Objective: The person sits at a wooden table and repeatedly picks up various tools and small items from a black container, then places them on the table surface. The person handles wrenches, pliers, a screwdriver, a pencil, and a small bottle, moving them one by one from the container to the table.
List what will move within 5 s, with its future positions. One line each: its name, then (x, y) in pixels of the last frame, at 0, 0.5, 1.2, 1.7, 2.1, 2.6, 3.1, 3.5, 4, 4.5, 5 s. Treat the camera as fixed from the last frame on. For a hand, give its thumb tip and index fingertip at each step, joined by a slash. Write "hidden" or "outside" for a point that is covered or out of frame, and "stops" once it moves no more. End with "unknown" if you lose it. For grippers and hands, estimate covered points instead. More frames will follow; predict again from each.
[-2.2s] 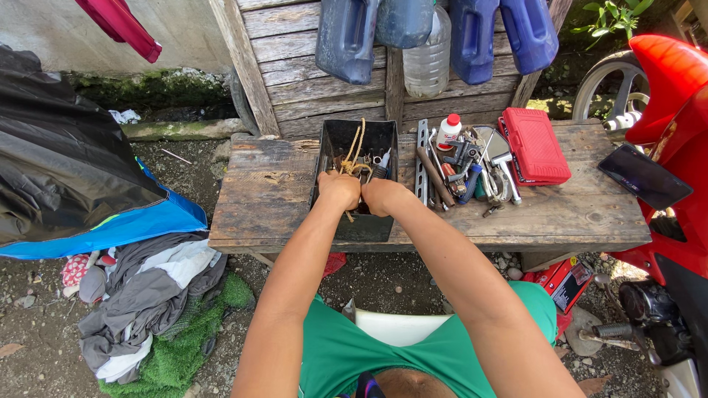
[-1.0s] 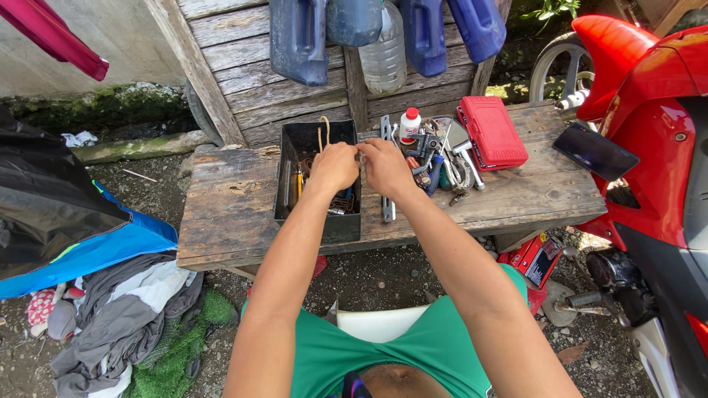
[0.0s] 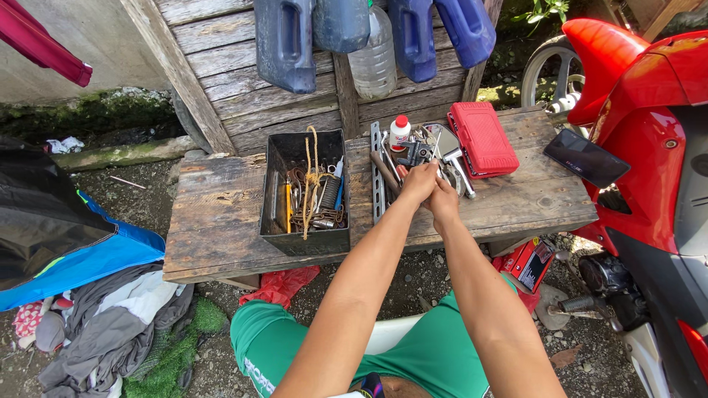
blue-handled screwdriver: hidden hidden hidden hidden hidden (425, 200) (433, 175) (410, 150) (341, 155) (323, 187) (329, 205)
left hand: (434, 161)/(435, 176) (449, 159)/(441, 169) (451, 169)/(444, 179) (450, 169)/(443, 182) (448, 172)/(441, 184) (443, 174)/(439, 184) (434, 171)/(435, 169) (412, 157)/(409, 142) (345, 159)/(333, 138) (324, 191)/(323, 185) (337, 204)/(339, 200)
right hand: (430, 180)/(424, 174) (436, 176)/(422, 177) (444, 184)/(425, 187) (440, 187)/(424, 190) (436, 184)/(423, 190) (433, 188)/(429, 183) (429, 185)/(438, 170) (407, 166)/(414, 142) (343, 172)/(342, 147) (313, 165)/(310, 169) (303, 182)/(319, 178)

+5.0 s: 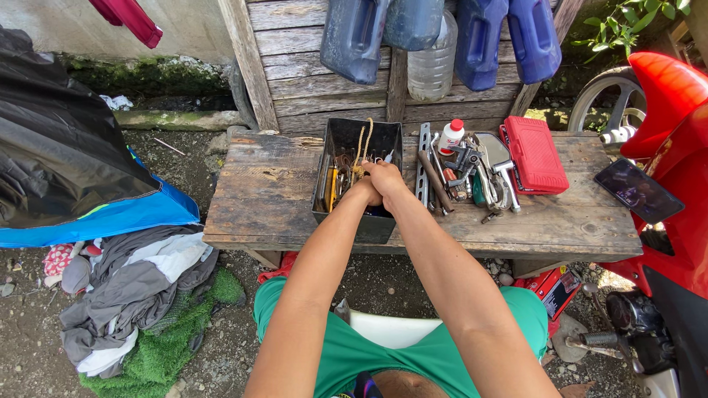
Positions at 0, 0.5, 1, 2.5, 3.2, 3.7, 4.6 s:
blue-handled screwdriver: (383, 189) (383, 207) (385, 199) stops
left hand: (391, 189)/(391, 187) (372, 199)/(370, 195) (377, 181)/(380, 178) (480, 181)/(479, 164) (496, 201)/(498, 188) (493, 211)/(498, 191) (505, 201)/(502, 196)
right hand: (365, 161)/(377, 162) (375, 156)/(372, 164) (388, 146)/(386, 144) (494, 161)/(493, 153) (499, 197)/(508, 185) (503, 207)/(508, 193) (511, 196)/(506, 196)

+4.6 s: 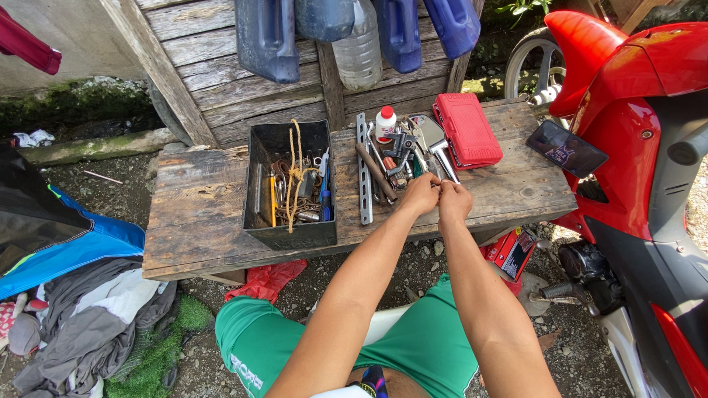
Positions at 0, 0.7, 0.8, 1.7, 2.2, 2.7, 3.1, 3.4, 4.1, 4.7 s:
curved metal brake shoe: (437, 180) (427, 146) (423, 144) (322, 136) (310, 160) (313, 170) (313, 175) (313, 178) (313, 186) (313, 186)
left hand: (439, 188)/(437, 183) (416, 167)/(418, 161) (410, 167)/(414, 158) (327, 152)/(317, 140) (316, 171)/(304, 165) (314, 182)/(308, 175) (308, 182)/(310, 178) (313, 188)/(317, 181) (327, 141)/(331, 133) (396, 153)/(400, 138)
right hand: (445, 182)/(441, 182) (430, 162)/(429, 151) (426, 158)/(427, 148) (326, 164)/(332, 137) (310, 173)/(312, 149) (311, 175)/(311, 155) (308, 174)/(308, 155) (300, 163)/(314, 161) (330, 142)/(319, 143) (404, 146)/(394, 144)

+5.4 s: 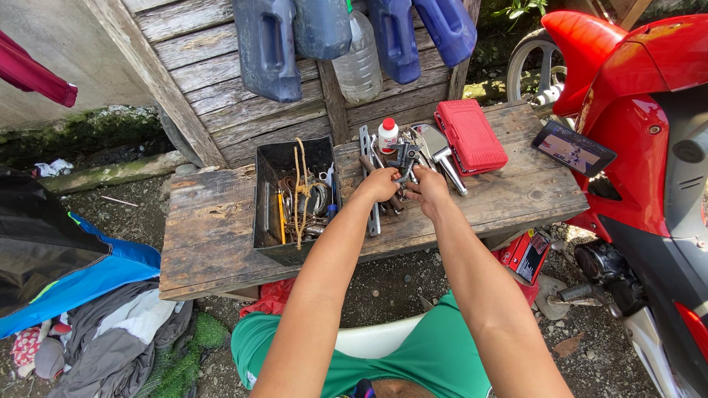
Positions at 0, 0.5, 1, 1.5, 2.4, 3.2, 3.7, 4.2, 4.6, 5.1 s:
black metal chain breaker tool: (406, 158) (407, 156) (407, 157) (406, 158) (419, 146) (375, 117) (308, 130) (281, 168) (286, 180) (285, 181)
left hand: (398, 185)/(397, 174) (401, 191)/(396, 188) (402, 187)/(404, 173) (406, 183)/(410, 175) (407, 184)/(410, 173) (382, 155)/(375, 152) (317, 162)/(309, 158) (292, 186)/(281, 190) (287, 196)/(282, 197) (289, 202)/(282, 198)
right hand: (416, 168)/(416, 164) (417, 171)/(410, 172) (414, 173)/(411, 165) (417, 173)/(421, 168) (417, 181)/(417, 172) (370, 171)/(377, 154) (312, 181)/(314, 166) (288, 202)/(286, 192) (284, 210)/(284, 198) (296, 209)/(285, 203)

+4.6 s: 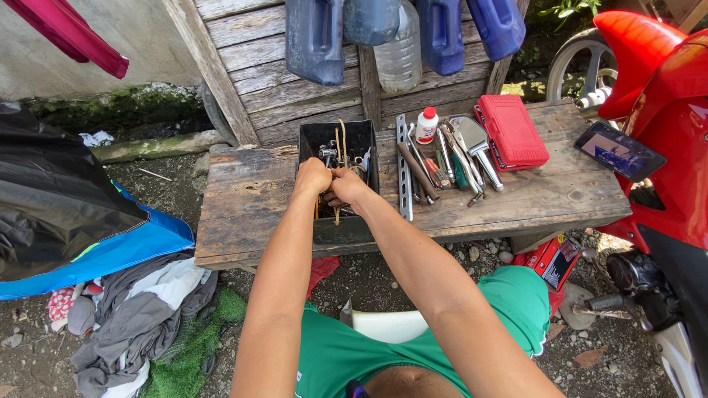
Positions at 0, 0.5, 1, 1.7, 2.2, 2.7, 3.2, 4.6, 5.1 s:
left hand: (327, 172)/(321, 173) (330, 177)/(322, 174) (322, 172)/(320, 176) (324, 175)/(322, 177) (323, 183)/(320, 177) (337, 162)/(331, 146) (374, 136)/(365, 108) (433, 179)/(433, 169) (434, 188)/(429, 174)
right hand: (325, 185)/(324, 174) (334, 186)/(324, 180) (336, 186)/(325, 181) (335, 184)/(323, 181) (335, 186)/(322, 176) (350, 162)/(343, 141) (394, 137)/(393, 115) (451, 175)/(454, 160) (440, 178)/(450, 172)

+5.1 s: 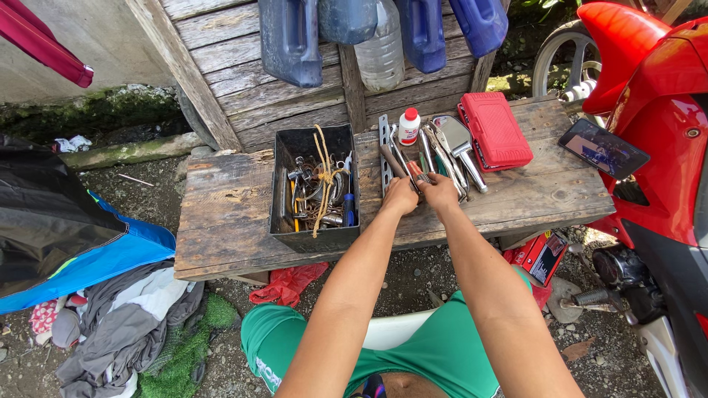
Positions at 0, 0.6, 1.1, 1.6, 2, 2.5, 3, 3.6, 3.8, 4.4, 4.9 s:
orange-handled screwdriver: (415, 170) (417, 170) (418, 141) (377, 136) (341, 142) (330, 157) (325, 171) hidden hidden hidden (333, 209)
left hand: (414, 193)/(409, 178) (423, 176)/(420, 175) (415, 152)/(413, 147) (383, 149)/(372, 144) (350, 156)/(339, 143) (338, 172)/(330, 160) (336, 183)/(328, 166) (337, 192)/(339, 186) (335, 200)/(338, 191) (328, 209)/(330, 205) (323, 183)/(327, 177)
right hand: (420, 183)/(430, 175) (431, 178)/(426, 176) (421, 168)/(418, 148) (377, 168)/(380, 141) (353, 168)/(345, 139) (333, 149)/(328, 148) (318, 154)/(322, 172) (319, 161)/(328, 174) (319, 164)/(319, 178) (318, 168)/(326, 179) (320, 156)/(324, 152)

